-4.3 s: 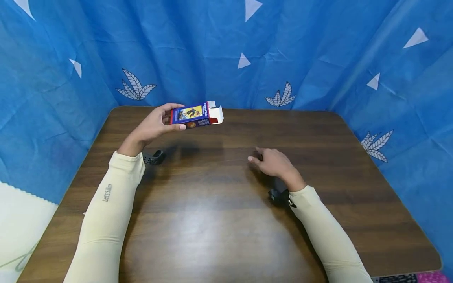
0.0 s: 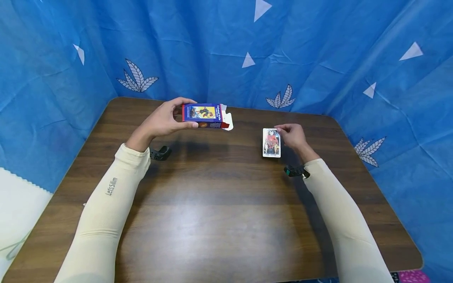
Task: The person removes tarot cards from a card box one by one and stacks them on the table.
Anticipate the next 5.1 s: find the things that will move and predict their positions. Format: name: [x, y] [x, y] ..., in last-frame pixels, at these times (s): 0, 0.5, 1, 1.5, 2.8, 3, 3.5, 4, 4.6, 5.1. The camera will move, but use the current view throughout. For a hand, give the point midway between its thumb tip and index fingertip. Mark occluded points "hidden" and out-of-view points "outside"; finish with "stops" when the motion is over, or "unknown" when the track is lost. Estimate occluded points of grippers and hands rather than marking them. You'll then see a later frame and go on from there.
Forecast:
white tarot card with small red figure: hidden hidden hidden hidden [225, 117] [224, 119] [238, 116] [271, 136] [268, 146] [268, 148]
right hand: [278, 128] [274, 136] [273, 138] [248, 114] [231, 122] [236, 122] [259, 113] [277, 122] [273, 134] [271, 137]

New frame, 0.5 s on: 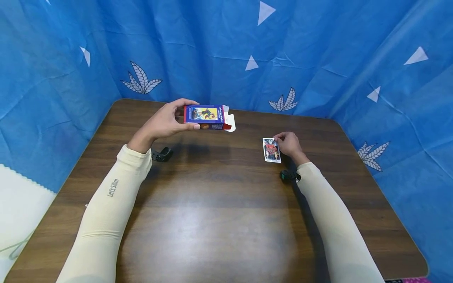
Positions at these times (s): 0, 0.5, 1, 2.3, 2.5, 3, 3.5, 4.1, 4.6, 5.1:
white tarot card with small red figure: hidden hidden hidden [228, 120] [227, 122] [242, 119] [274, 139] [271, 149] [270, 151] [275, 150]
right hand: [276, 139] [276, 140] [251, 117] [234, 125] [239, 124] [261, 116] [280, 124] [275, 137] [273, 140] [263, 121]

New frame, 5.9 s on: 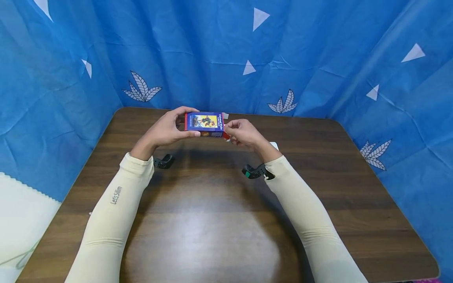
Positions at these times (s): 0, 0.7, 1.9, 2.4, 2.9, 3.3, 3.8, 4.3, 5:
tarot card with blue and green illustration: hidden [220, 125] [244, 125] [268, 144] [271, 149] [271, 148] [266, 145] stops
right hand: [223, 130] [229, 127] [261, 114] [276, 130] [275, 141] [274, 143] [253, 124] [222, 123] [225, 128]

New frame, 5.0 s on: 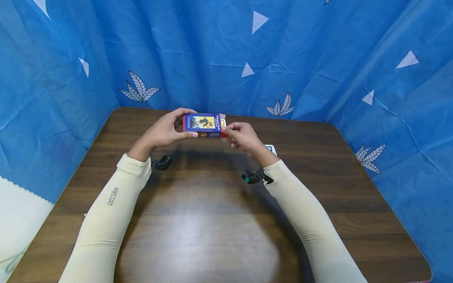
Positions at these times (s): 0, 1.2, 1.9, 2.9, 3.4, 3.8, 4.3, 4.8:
yellow tarot card with red-robed figure: [223, 123] [227, 120] [248, 125] [268, 151] [269, 153] [269, 154] [260, 157] [260, 157]
right hand: [223, 130] [241, 125] [263, 116] [274, 140] [273, 145] [273, 146] [253, 128] [224, 125]

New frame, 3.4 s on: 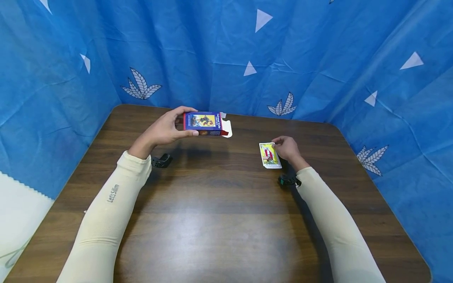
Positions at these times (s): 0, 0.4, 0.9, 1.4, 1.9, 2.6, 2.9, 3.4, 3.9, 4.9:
yellow tarot card with red-robed figure: [270, 155] [270, 156] [261, 161] stops
black tarot card with yellow window: hidden hidden hidden hidden [217, 121] [223, 125] [226, 128] [234, 128] [248, 132] [267, 150]
right hand: [274, 144] [274, 146] [254, 128] [225, 124] [223, 129] [237, 127] [237, 127] [251, 120] [268, 117] [275, 136]

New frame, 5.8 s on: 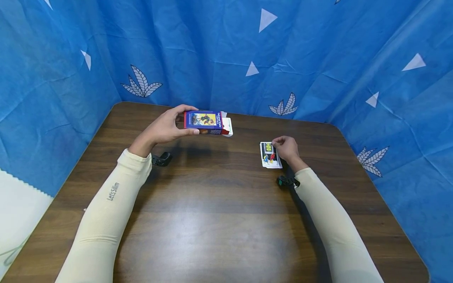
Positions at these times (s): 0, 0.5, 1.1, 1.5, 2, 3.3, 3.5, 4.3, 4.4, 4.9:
tarot card with man beside green bush: [228, 124] [228, 124] [227, 124] [227, 123] [227, 122] [232, 117] [238, 115] [264, 126] [269, 130] [274, 144]
right hand: [275, 143] [274, 144] [271, 135] [241, 125] [231, 124] [239, 120] [251, 116] [280, 118] [281, 119] [281, 130]

